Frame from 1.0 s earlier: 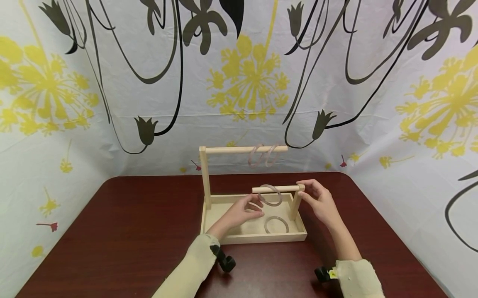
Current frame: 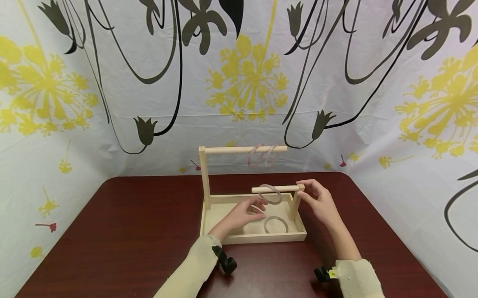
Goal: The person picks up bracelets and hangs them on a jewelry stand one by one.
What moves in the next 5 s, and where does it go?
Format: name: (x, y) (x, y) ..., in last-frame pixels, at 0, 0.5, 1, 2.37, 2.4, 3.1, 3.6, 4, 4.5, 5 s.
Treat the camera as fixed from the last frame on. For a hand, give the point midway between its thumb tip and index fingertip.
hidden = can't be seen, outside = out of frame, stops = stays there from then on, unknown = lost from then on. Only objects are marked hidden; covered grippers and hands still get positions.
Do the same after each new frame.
gray-mauve ring bracelet: (276, 226) (276, 226) (276, 226) (274, 226) (274, 226) (265, 222) (255, 217) (248, 213) (243, 207) (240, 199)
left hand: (271, 210) (272, 214) (275, 220) (276, 225) (276, 225) (267, 221) (257, 215) (250, 211) (244, 206) (239, 198)

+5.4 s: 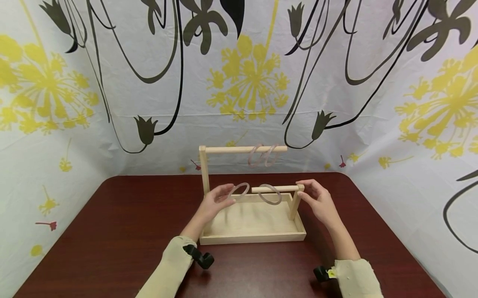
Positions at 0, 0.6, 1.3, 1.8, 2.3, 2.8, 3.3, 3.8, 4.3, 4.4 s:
gray-mauve ring bracelet: (239, 192) (246, 192) (253, 195) stops
left hand: (238, 193) (246, 193) (255, 197) (257, 196) (256, 196) (256, 196) (256, 196) (253, 196) (250, 194) (248, 194)

